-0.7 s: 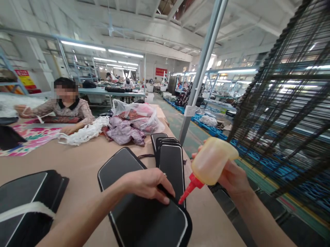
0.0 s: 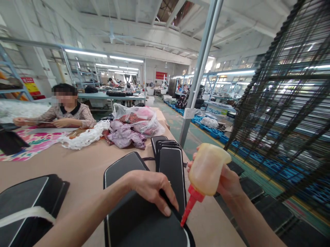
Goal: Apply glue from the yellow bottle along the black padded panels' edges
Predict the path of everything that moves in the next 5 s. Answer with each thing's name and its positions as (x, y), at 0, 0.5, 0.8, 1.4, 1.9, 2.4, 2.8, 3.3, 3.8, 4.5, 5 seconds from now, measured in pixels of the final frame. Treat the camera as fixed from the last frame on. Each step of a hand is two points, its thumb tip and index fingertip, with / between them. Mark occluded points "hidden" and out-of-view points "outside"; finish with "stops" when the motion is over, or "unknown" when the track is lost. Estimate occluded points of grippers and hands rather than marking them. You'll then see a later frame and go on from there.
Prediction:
yellow glue bottle with red nozzle: (206, 171) (205, 170) (206, 171) (211, 172) (218, 172) (215, 174) (214, 176) (215, 181) (216, 183) (217, 185) (225, 185)
black padded panel with white edging: (142, 216) (141, 216) (141, 217) (135, 213) (132, 209) (133, 210) (133, 213) (133, 215) (133, 215) (131, 211) (133, 204)
left hand: (174, 224)/(181, 216) (175, 225)/(181, 216) (173, 223)/(180, 214) (167, 206)/(173, 203) (161, 192)/(163, 192) (160, 187)/(162, 190) (159, 184)/(162, 188) (158, 182)/(161, 186) (157, 180)/(161, 181) (154, 175)/(158, 176) (149, 168)/(154, 166)
right hand: (221, 164)/(203, 148) (219, 164)/(200, 150) (219, 163)/(200, 150) (224, 166)/(210, 152) (229, 169)/(224, 154) (226, 172)/(222, 157) (224, 174)/(219, 158) (226, 178)/(220, 161) (226, 180)/(219, 164) (227, 182)/(219, 166) (232, 187)/(231, 173)

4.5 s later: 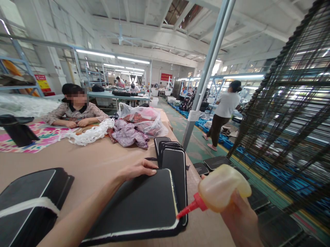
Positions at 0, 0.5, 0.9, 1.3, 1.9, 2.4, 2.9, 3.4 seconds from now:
yellow glue bottle with red nozzle: (222, 189) (230, 190) (228, 194) (206, 205) (222, 168) (220, 177) (223, 185) (230, 186)
black padded panel with white edging: (134, 208) (136, 202) (141, 200) (149, 195) (138, 211) (135, 213) (135, 210) (136, 204)
left hand: (158, 174)/(162, 176) (153, 167)/(158, 166) (154, 168)/(157, 167) (154, 164)/(157, 163) (160, 181)/(163, 186) (160, 179)/(163, 183) (158, 175)/(163, 178) (153, 169)/(159, 167)
right hand: (233, 187)/(224, 170) (238, 192)/(237, 178) (234, 195)/(241, 185) (219, 202)/(215, 190) (235, 166)/(228, 149) (234, 175)/(222, 157) (238, 183)/(224, 163) (241, 186)/(238, 169)

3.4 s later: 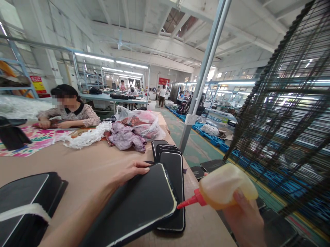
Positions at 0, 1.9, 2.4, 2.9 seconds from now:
yellow glue bottle with red nozzle: (225, 187) (222, 172) (226, 168) (220, 170)
black padded panel with white edging: (134, 207) (170, 209) (160, 198) (159, 197)
left hand: (151, 172)/(157, 169) (156, 210)/(158, 194) (144, 200)/(148, 185) (145, 196)/(149, 182)
right hand: (234, 186)/(232, 171) (232, 170)/(225, 164) (236, 167)/(232, 164) (228, 168)/(225, 166)

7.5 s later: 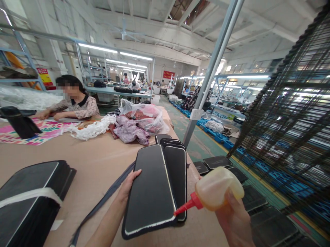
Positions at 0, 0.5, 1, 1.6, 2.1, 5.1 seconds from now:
yellow glue bottle with red nozzle: (217, 189) (223, 197) (222, 200) (216, 201) (211, 206) hidden
black padded panel with white edging: hidden (149, 182) (151, 182) (151, 181) (148, 178) (141, 175)
right hand: (227, 187)/(221, 175) (226, 198)/(234, 188) (221, 202)/(233, 198) (214, 203)/(224, 199) (221, 204)/(225, 195) unknown

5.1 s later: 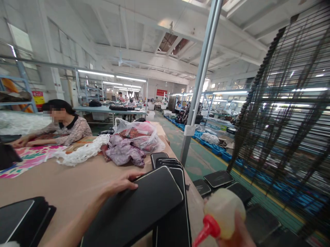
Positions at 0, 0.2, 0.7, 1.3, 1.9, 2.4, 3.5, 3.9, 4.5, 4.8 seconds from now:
yellow glue bottle with red nozzle: hidden (234, 194) (227, 194) (228, 199) (233, 202) (236, 207) (227, 208) (222, 207) (217, 210) (215, 212)
black padded panel with white edging: (135, 209) (135, 220) (133, 232) (130, 232) (135, 227) (142, 224) (148, 223) (146, 222) (145, 227) (144, 230)
left hand: (137, 189)/(149, 175) (136, 197)/(151, 184) (134, 205)/(152, 192) (131, 206)/(149, 192) (131, 203)/(144, 188) (137, 204)/(147, 190) (144, 203)/(151, 188) stops

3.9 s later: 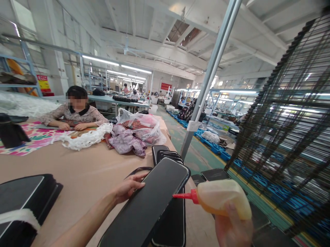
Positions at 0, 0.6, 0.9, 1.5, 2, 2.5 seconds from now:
yellow glue bottle with red nozzle: (221, 198) (215, 201) (213, 202) (209, 204) (207, 205) (203, 208)
black padded panel with white edging: (147, 204) (145, 209) (144, 211) (145, 212) (146, 211) (146, 209)
right hand: (228, 198)/(230, 186) (221, 201)/(225, 189) (219, 203)/(222, 190) (215, 205)/(217, 192) (212, 206)/(216, 193) (208, 208)/(212, 194)

